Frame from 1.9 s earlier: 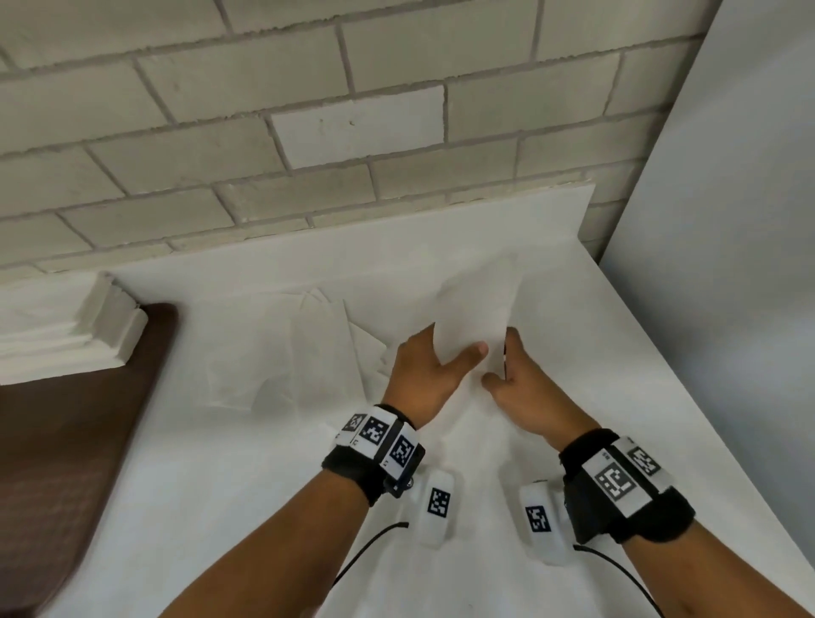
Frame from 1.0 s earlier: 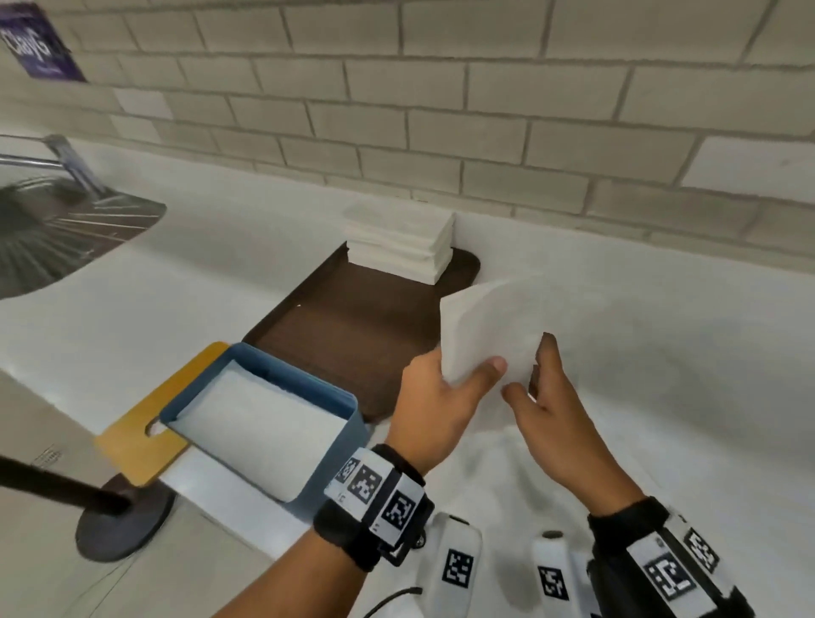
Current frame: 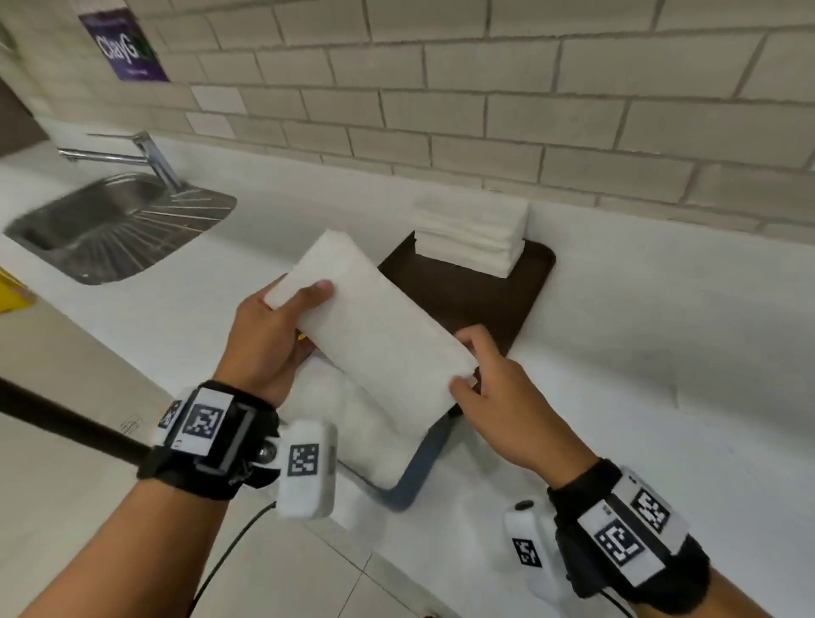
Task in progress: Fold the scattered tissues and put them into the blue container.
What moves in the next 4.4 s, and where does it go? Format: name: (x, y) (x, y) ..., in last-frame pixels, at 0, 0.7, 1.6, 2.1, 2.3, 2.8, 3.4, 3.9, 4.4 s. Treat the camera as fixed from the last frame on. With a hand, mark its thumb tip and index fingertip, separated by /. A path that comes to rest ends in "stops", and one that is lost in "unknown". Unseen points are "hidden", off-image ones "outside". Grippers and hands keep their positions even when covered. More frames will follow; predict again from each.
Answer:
white folded tissues: (372, 334) (358, 426) (324, 415) (324, 415) (324, 415) (324, 415) (324, 415) hidden hidden
white folded tissues: hidden hidden (772, 413) (773, 470) outside (779, 388) (774, 318) (585, 352) (355, 420)
left hand: (327, 286)/(329, 277) (339, 415)/(331, 400) (734, 365)/(672, 352) (708, 378)/(668, 348) (714, 397)/(706, 370) (778, 375)/(767, 376) (794, 342)/(786, 330) (553, 305)/(542, 281) (322, 382)/(320, 341)
right hand: (453, 374)/(448, 348) (526, 392)/(516, 360) outside outside outside (786, 381)/(791, 340) (809, 389)/outside (663, 380)/(649, 365) (405, 412)/(394, 392)

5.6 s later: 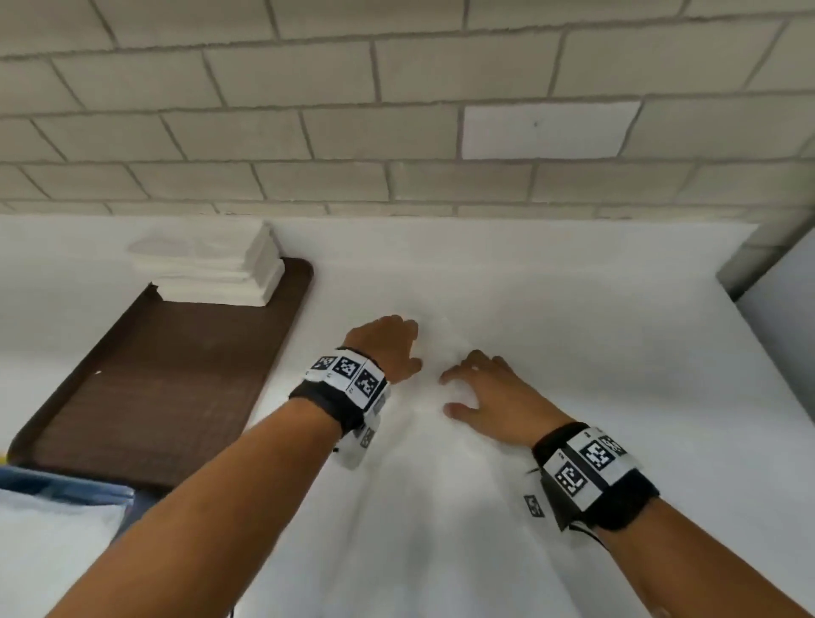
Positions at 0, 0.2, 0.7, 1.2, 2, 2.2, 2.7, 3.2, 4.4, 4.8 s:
white folded tissues: (420, 376) (420, 376) (391, 334) (442, 327) (466, 359) (384, 331) outside (65, 542) stops
white folded tissues: hidden hidden hidden hidden hidden hidden hidden hidden (465, 352) (497, 292)
left hand: (421, 361)/(413, 336) (423, 364)/(420, 337) (373, 304)/(381, 311) (464, 295)/(482, 316) (470, 380)/(474, 367) (390, 349)/(391, 330) outside (17, 514)/(21, 474) (436, 303)/(467, 315) (496, 312)/(490, 292)
right hand: (448, 404)/(444, 376) (485, 386)/(500, 354) (536, 341)/(532, 334) (451, 385)/(467, 360) (495, 388)/(483, 361) (420, 363)/(403, 338) (41, 534)/(19, 494) (269, 426)/(255, 411) (469, 355)/(487, 335) (509, 316)/(514, 278)

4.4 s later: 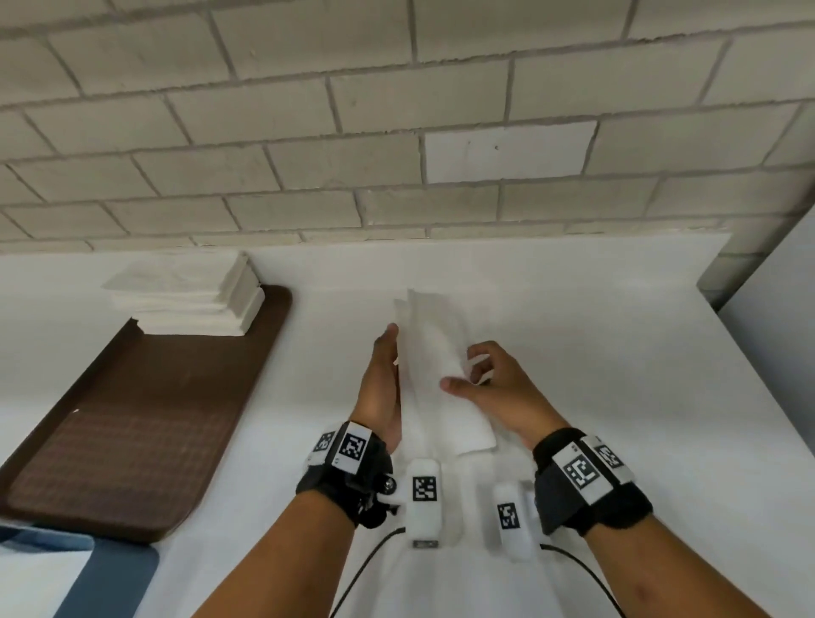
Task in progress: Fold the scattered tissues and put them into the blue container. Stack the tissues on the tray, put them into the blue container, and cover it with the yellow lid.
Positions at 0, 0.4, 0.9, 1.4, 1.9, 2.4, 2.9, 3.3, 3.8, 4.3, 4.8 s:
white folded tissues: (442, 376) (466, 316) (462, 348) (107, 453) (29, 602) (47, 603) (63, 611) stops
left hand: (403, 330)/(438, 340) (459, 339)/(453, 319) (460, 370)/(449, 356) (17, 449)/outside outside outside outside outside outside (111, 277)/(119, 295) (120, 265)/(133, 279)
right hand: (439, 382)/(459, 359) (472, 343)/(474, 304) (485, 385)/(473, 349) (157, 470)/(119, 433) outside outside/(54, 597) outside outside outside (206, 277)/(240, 293) (181, 263)/(212, 258)

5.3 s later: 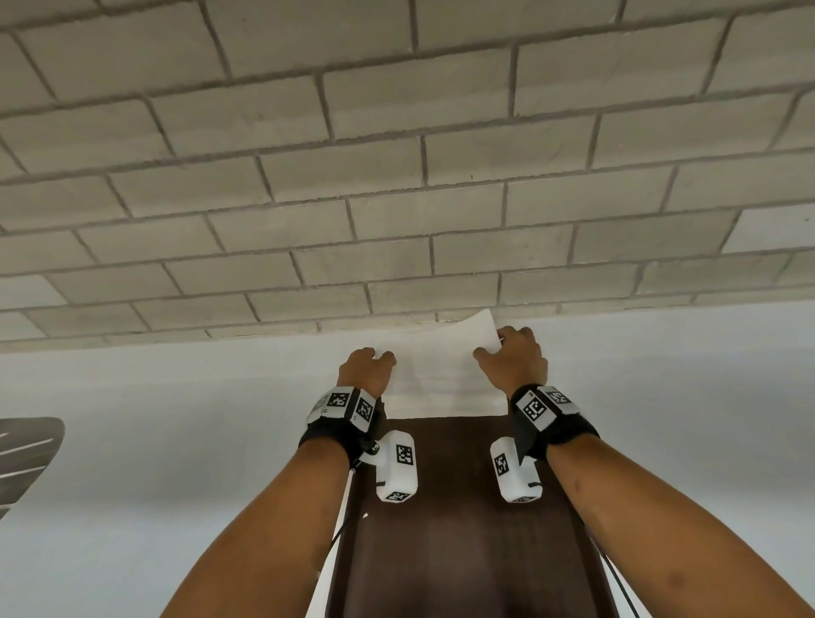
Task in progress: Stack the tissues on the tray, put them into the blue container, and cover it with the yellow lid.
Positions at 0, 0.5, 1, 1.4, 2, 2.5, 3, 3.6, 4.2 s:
thick stack of white tissues: (436, 354) (432, 344) (441, 345) (544, 435) (586, 574) outside outside outside outside
left hand: (388, 353)/(374, 355) (391, 347)/(362, 329) (441, 334)/(439, 323) (556, 428)/(556, 407) (489, 617)/(487, 557) outside outside outside (430, 404)/(433, 387)
right hand: (479, 349)/(498, 335) (466, 335)/(466, 320) (470, 291)/(485, 272) (580, 421)/(584, 378) (712, 600)/(683, 506) outside outside outside outside

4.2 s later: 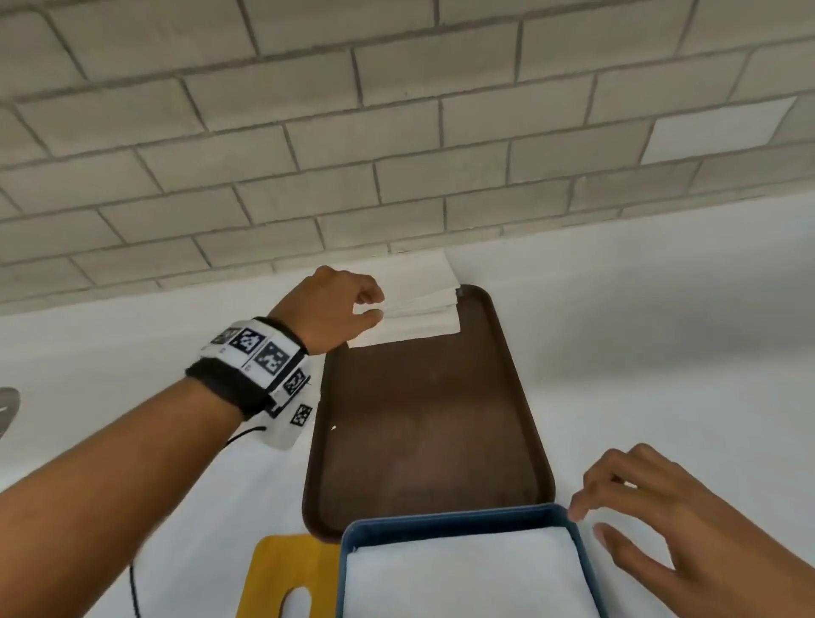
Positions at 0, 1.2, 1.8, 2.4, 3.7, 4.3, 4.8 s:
single white tissue: (405, 278) (412, 274) (412, 276) (472, 458) outside outside outside
yellow slotted lid: (293, 586) (293, 586) (293, 586) (293, 586) (293, 586) (293, 586) outside
left hand: (380, 310)/(382, 298) (400, 285)/(399, 299) (401, 286)/(397, 292) (470, 379)/(441, 407) outside outside/(301, 602) outside
right hand: (585, 512)/(560, 523) (608, 461)/(584, 475) (613, 467)/(582, 480) (526, 432)/(497, 354) outside outside/(489, 597) outside/(526, 542)

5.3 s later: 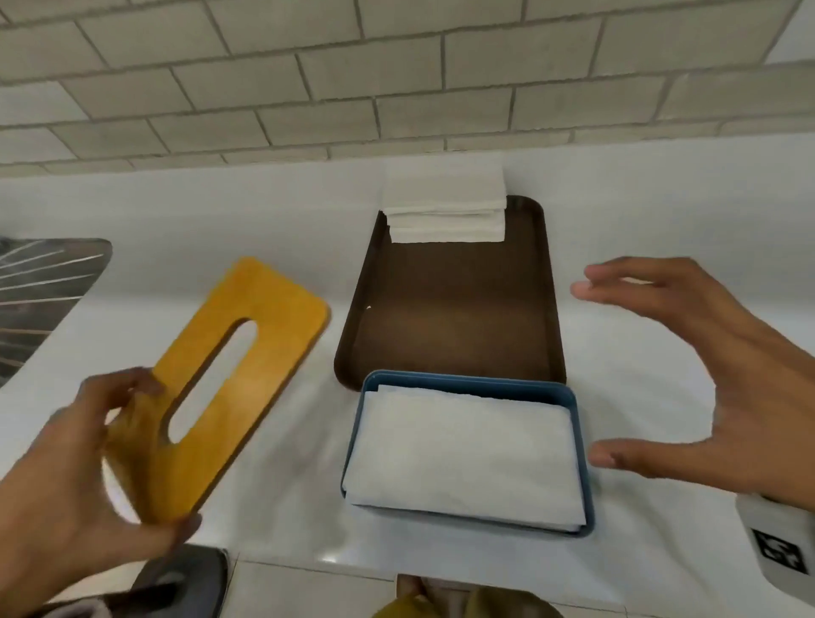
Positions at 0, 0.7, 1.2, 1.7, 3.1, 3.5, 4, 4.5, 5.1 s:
single white tissue: (465, 456) (465, 456) (465, 456) (465, 456) (465, 456) (465, 456) (455, 439) (460, 442) (450, 439)
yellow slotted lid: (214, 382) (466, 458) (463, 447) (459, 444) (465, 449) stops
left hand: (179, 551)/(176, 418) (363, 541)/(430, 419) (372, 521)/(422, 391) (367, 519)/(415, 378) (443, 452)/(436, 444) (441, 453)/(432, 439) (438, 432)/(425, 436) (446, 447)/(431, 443) (444, 425)/(442, 423)
right hand: (592, 477)/(557, 297) (558, 579)/(513, 386) (557, 579)/(518, 380) (541, 568)/(502, 385) (481, 450)/(480, 452) (479, 462)/(482, 451) (476, 463)/(501, 451) (484, 438)/(480, 450) (478, 444)/(486, 443)

